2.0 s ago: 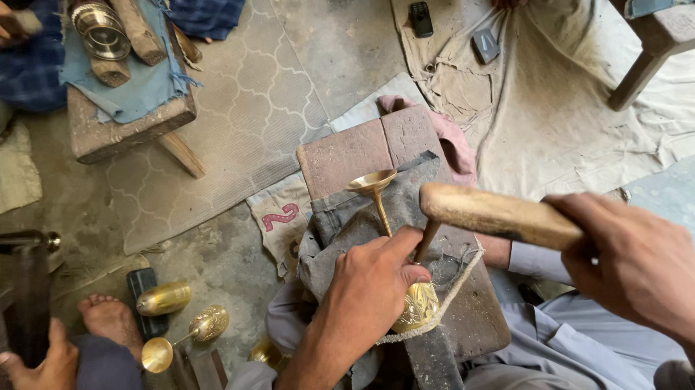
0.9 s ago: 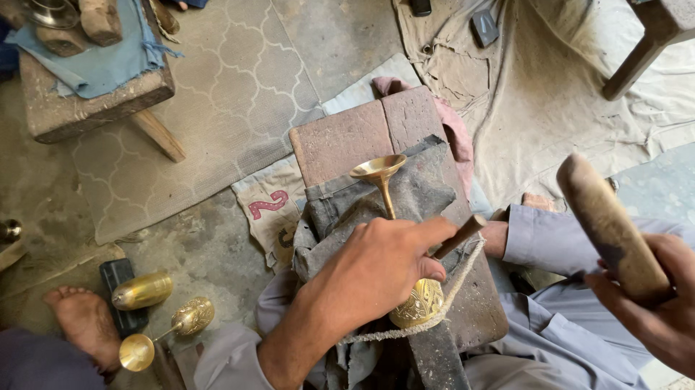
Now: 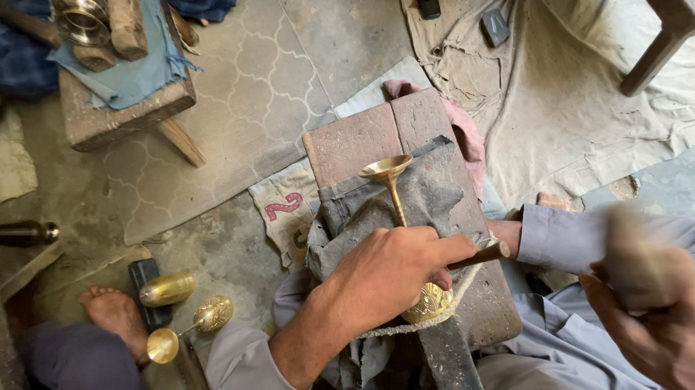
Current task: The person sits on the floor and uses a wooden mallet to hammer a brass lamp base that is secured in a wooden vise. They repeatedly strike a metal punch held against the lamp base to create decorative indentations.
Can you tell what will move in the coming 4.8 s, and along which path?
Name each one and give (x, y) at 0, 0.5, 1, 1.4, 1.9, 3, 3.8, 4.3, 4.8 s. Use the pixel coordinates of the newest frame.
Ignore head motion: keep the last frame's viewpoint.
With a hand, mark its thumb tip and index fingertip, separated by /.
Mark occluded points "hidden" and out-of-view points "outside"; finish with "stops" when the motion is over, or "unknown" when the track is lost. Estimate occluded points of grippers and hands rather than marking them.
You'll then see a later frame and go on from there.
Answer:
flat wooden mallet stick: (638, 265) (574, 267) (624, 226) (545, 177) (550, 169) (572, 206) (539, 155) (560, 124) (545, 144)
metal punch: (474, 258) (441, 268) (432, 223) (438, 228) (417, 235) (422, 242) (420, 229) (388, 245) (383, 264)
left hand: (452, 264)/(470, 248) (438, 282)/(441, 254) (442, 252)/(425, 224) (441, 258)/(434, 226) (437, 256)/(410, 236) (437, 259)/(424, 230) (437, 257)/(414, 233) (421, 255)/(391, 258) (410, 261)/(392, 276)
right hand: (583, 282)/(592, 256) (599, 288)/(598, 254) (610, 280)/(635, 218) (535, 229)/(550, 192) (556, 177)/(524, 144) (587, 218)/(585, 176) (555, 198)/(548, 146) (516, 144)/(484, 123) (477, 181)/(458, 144)

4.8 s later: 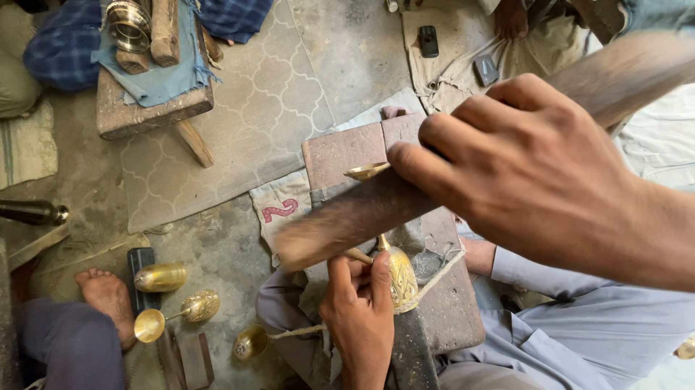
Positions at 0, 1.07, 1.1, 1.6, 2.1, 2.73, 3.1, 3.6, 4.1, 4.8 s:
flat wooden mallet stick: (489, 152) (536, 208) (548, 219) (566, 151) (529, 181) (500, 143) (501, 184) (585, 183) (526, 206) (460, 142)
metal punch: (361, 257) (425, 245) (425, 248) (397, 229) (403, 235) (393, 250) (385, 255) (413, 241) (369, 237) (380, 236)
left hand: (384, 255)/(368, 269) (403, 266)/(419, 244) (403, 268)/(419, 247) (412, 254)/(394, 222) (416, 262)/(396, 230) (413, 263)/(392, 245) (408, 264)/(384, 263) (425, 264)/(410, 234) (393, 251)/(377, 246) (404, 249)/(388, 247)
right hand: (437, 180)/(422, 147) (559, 225)/(545, 185) (561, 229)/(540, 189) (544, 207)/(552, 155) (557, 192)/(529, 156) (521, 189)/(511, 155) (537, 182)/(500, 169) (577, 210)/(577, 162) (548, 205)/(516, 170) (462, 143)/(431, 135)

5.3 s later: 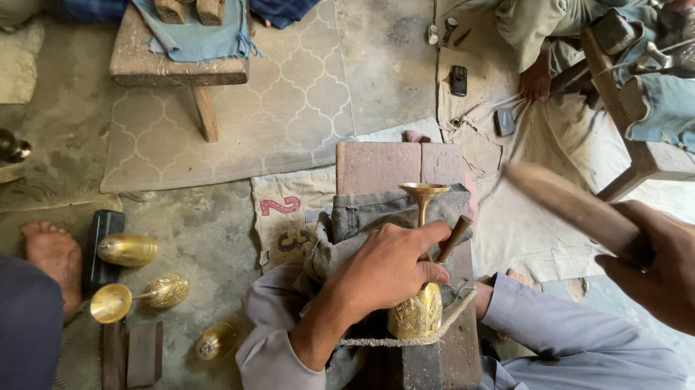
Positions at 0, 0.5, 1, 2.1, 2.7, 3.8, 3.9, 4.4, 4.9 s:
flat wooden mallet stick: (597, 222) (558, 221) (530, 204) (399, 189) (546, 325) (582, 322) (556, 321) (514, 259) (396, 138)
metal punch: (451, 243) (444, 239) (416, 239) (350, 224) (459, 259) (469, 285) (468, 285) (433, 247) (293, 342)
engraved brass goblet: (418, 265) (418, 265) (418, 265) (418, 253) (403, 261) stops
left hand: (450, 276)/(440, 243) (448, 271)/(433, 248) (430, 256)/(417, 222) (356, 238)/(347, 226) (455, 288)/(461, 252) (443, 293)/(487, 270) (444, 292)/(484, 271) (436, 271)/(427, 252) (312, 332)/(297, 323)
right hand: (605, 266)/(607, 225) (586, 232)/(571, 206) (537, 207)/(519, 185) (417, 216)/(417, 173) (512, 342)/(530, 321) (521, 340)/(547, 324) (522, 339)/(546, 316) (528, 284)/(540, 245) (388, 188)/(408, 157)

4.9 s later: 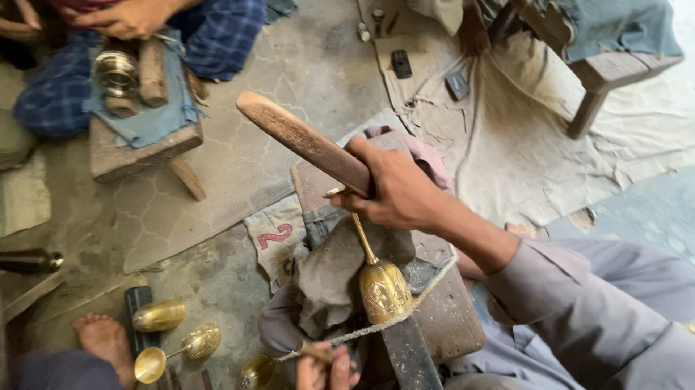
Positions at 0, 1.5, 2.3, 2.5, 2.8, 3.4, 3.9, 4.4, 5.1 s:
flat wooden mallet stick: (331, 159) (457, 151) (509, 165) (503, 165) (476, 173) (504, 180) (476, 201) (471, 209) (488, 210)
metal punch: (324, 356) (369, 235) (372, 242) (372, 241) (372, 235) (366, 247) (380, 251) (375, 253) (375, 258)
left hand: (338, 344)/(324, 339) (387, 243)/(373, 241) (388, 244)/(375, 226) (389, 243)/(379, 235) (387, 245)/(378, 231) (384, 266)/(372, 247) (395, 268)/(378, 251) (393, 268)/(374, 258) (390, 268)/(375, 263)
right hand: (336, 205)/(350, 171) (492, 159)/(470, 163) (511, 176)/(498, 161) (499, 172)/(476, 154) (512, 190)/(488, 154) (505, 208)/(507, 166) (502, 213)/(479, 174) (496, 214)/(478, 182) (476, 241)/(467, 188)

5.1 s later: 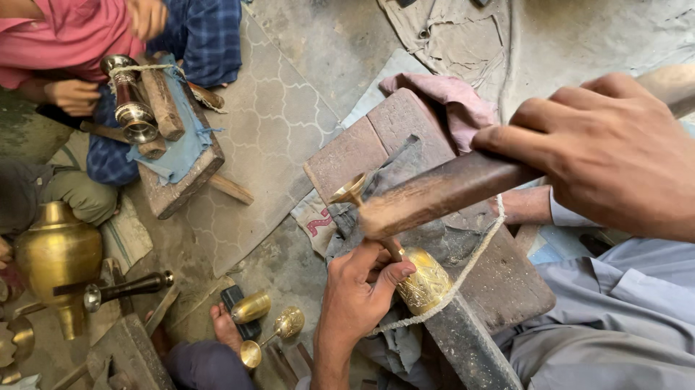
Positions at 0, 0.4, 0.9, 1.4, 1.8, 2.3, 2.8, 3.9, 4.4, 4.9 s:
flat wooden mallet stick: (527, 157) (478, 185) (434, 173) (432, 149) (440, 181) (451, 182) (479, 199) (454, 173) (461, 173) (473, 122)
metal punch: (395, 250) (398, 255) (398, 248) (399, 245) (400, 246) (394, 263) (396, 270) (389, 253) (395, 253) (404, 233)
left hand: (412, 260)/(399, 254) (411, 261)/(401, 245) (414, 264)/(404, 253) (415, 265)/(403, 253) (417, 265)/(405, 247) (414, 274)/(400, 264) (410, 279)/(398, 258) (404, 272)/(398, 250) (407, 272)/(398, 253) (418, 261)/(408, 239)
right hand: (516, 202)/(493, 134) (490, 174)/(439, 159) (466, 192)/(430, 165) (469, 209)/(443, 167) (476, 187)/(430, 164) (494, 210)/(463, 166) (499, 202)/(479, 180) (484, 202)/(477, 156) (478, 200)/(481, 151) (478, 189)/(492, 145)

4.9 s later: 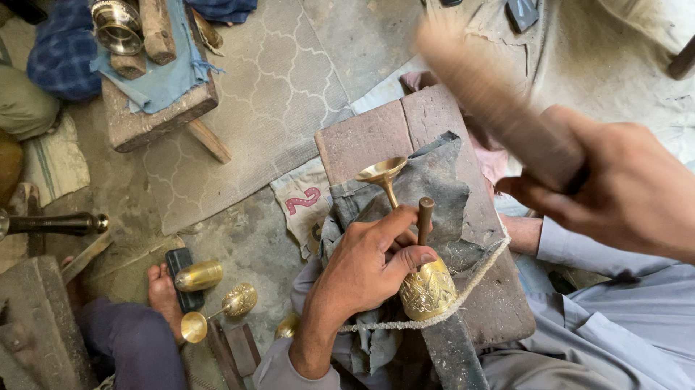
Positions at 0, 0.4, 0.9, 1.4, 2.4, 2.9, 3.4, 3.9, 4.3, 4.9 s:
flat wooden mallet stick: (521, 130) (530, 147) (521, 123) (542, 106) (675, 60) (646, 111) outside (657, 100) outside (578, 177)
metal punch: (424, 224) (424, 222) (426, 224) (428, 226) (437, 228) (440, 228) (437, 231) (436, 233) (436, 234) (431, 240)
right hand: (508, 196)/(530, 158) (529, 199)/(539, 177) (522, 193)/(513, 159) (521, 189)/(519, 171) (617, 183)/(625, 147) (632, 182)/(628, 128) (640, 151)/(633, 109) (633, 154)/(628, 119) (630, 154)/(634, 125) (621, 178)/(610, 144)

